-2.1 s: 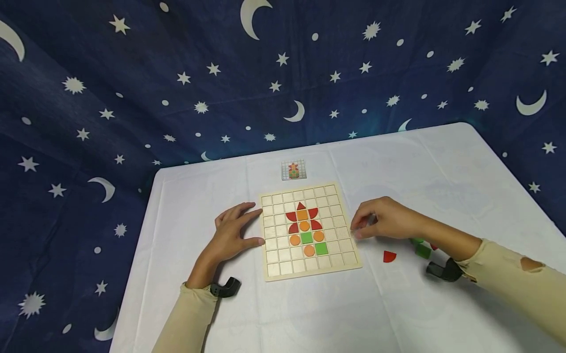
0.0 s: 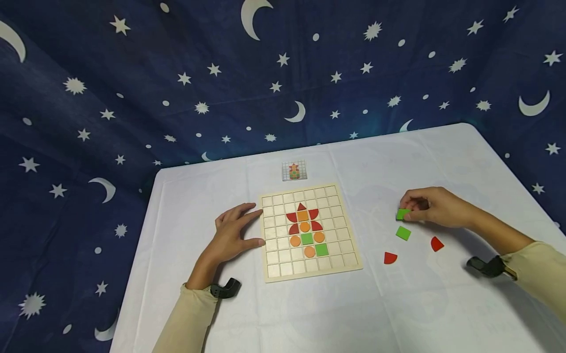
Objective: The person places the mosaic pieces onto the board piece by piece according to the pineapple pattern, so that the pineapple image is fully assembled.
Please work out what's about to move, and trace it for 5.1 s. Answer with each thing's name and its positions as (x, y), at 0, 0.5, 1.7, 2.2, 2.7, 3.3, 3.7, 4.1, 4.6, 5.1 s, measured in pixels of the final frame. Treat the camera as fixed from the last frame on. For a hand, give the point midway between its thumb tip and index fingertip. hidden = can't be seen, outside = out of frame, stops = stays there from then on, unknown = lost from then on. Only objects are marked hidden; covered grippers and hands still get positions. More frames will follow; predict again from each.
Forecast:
green square tile: (402, 214) (368, 223) (297, 254) stops
green square tile: (403, 233) (403, 233) (403, 233) (403, 233) (403, 233) (403, 233) (403, 233) (403, 233) (404, 232) (391, 227)
right hand: (406, 218) (372, 224) (302, 254) (301, 256) (307, 252) (373, 240) (402, 241) (409, 234) (408, 234) (397, 228)

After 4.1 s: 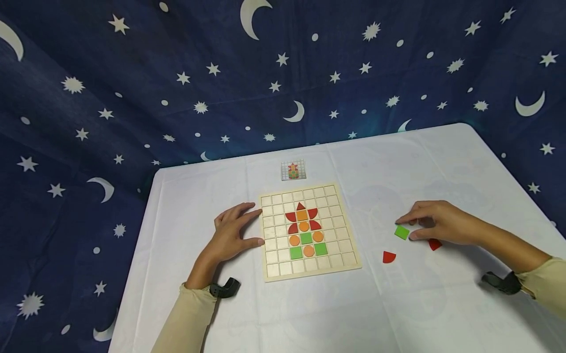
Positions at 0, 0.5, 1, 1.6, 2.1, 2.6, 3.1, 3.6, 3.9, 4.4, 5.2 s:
green square tile: (402, 232) (402, 231) (390, 226) (353, 236) (323, 253) (310, 264) stops
red quarter-circle tile: (389, 257) (389, 257) (389, 257) (389, 257) (389, 257) (389, 257) (389, 257) (389, 257) (389, 257) (387, 255) (353, 242)
right hand: (408, 234) (407, 233) (395, 228) (358, 238) (328, 253) (318, 264) (320, 265) (324, 265) (352, 257) (388, 258) (356, 244)

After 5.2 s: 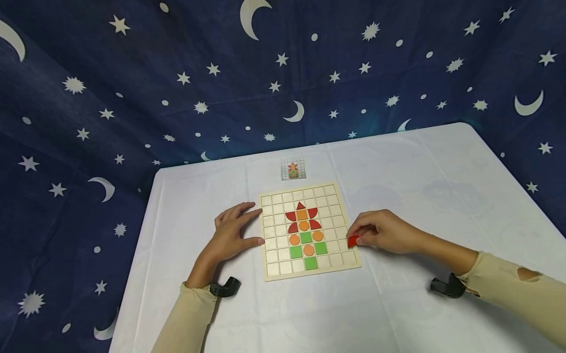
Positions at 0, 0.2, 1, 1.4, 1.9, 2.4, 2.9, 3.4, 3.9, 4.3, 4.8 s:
red quarter-circle tile: (353, 241) (340, 250) (323, 262) (323, 261) (323, 261) (323, 261) (323, 261) (323, 261) (323, 261) hidden hidden
red quarter-circle tile: (434, 241) (434, 241) (434, 241) (434, 241) (434, 241) (434, 241) (430, 237) (389, 215) (322, 242) (299, 262) (297, 266)
right hand: (356, 243) (344, 252) (324, 263) (328, 263) (338, 259) (398, 243) (430, 241) (390, 222) (322, 244) (302, 265) (300, 269)

